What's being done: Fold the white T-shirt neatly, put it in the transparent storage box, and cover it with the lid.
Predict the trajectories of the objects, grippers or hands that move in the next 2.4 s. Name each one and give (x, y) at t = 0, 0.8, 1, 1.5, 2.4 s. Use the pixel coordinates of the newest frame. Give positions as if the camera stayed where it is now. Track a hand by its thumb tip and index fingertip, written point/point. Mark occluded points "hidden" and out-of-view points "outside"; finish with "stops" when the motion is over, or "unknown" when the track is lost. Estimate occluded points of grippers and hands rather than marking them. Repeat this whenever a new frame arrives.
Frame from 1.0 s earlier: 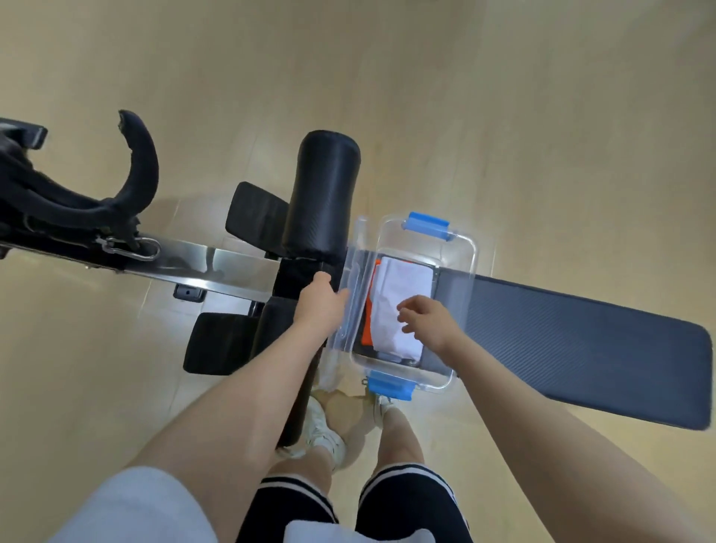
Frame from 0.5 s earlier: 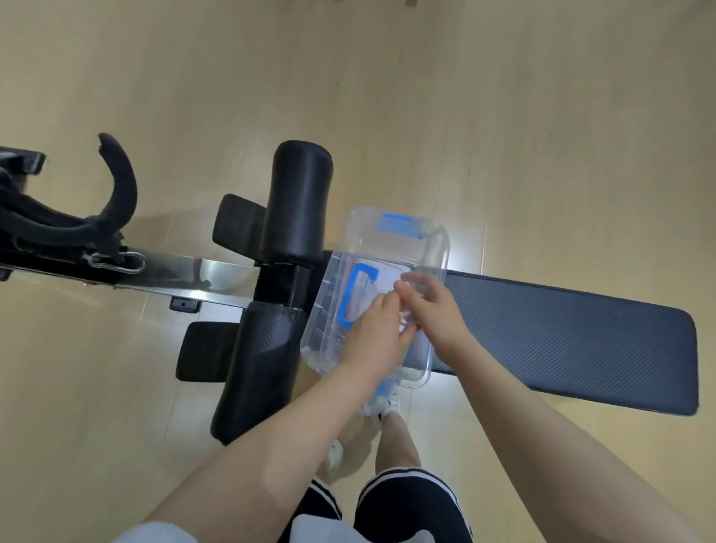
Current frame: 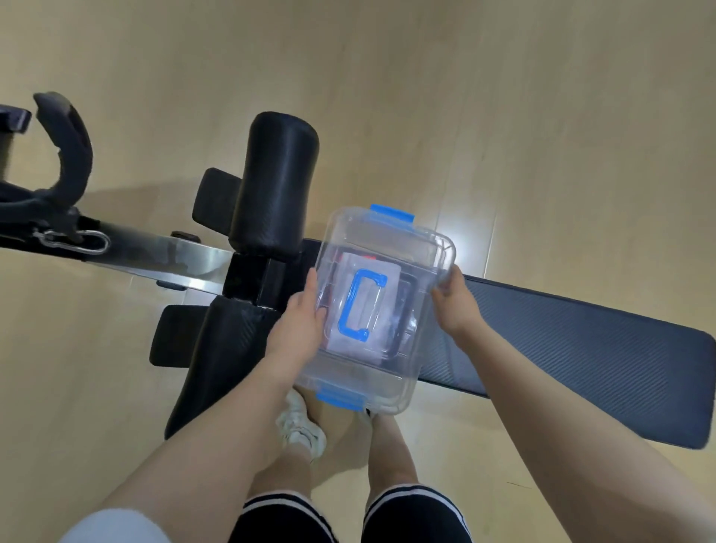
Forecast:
clear lid with blue handle: (377, 310) (371, 303) (372, 303) (372, 302) (332, 297)
transparent storage box with blue latches: (376, 312) (376, 312) (376, 312) (371, 305) (335, 300)
left hand: (322, 308)/(310, 267) (354, 338)/(347, 267) (354, 337)/(347, 266) (327, 335)/(259, 331) (314, 377)/(311, 375)
right hand: (433, 284)/(437, 267) (389, 232)/(398, 195) (391, 228)/(390, 203) (419, 278)/(451, 242) (378, 327)/(377, 312)

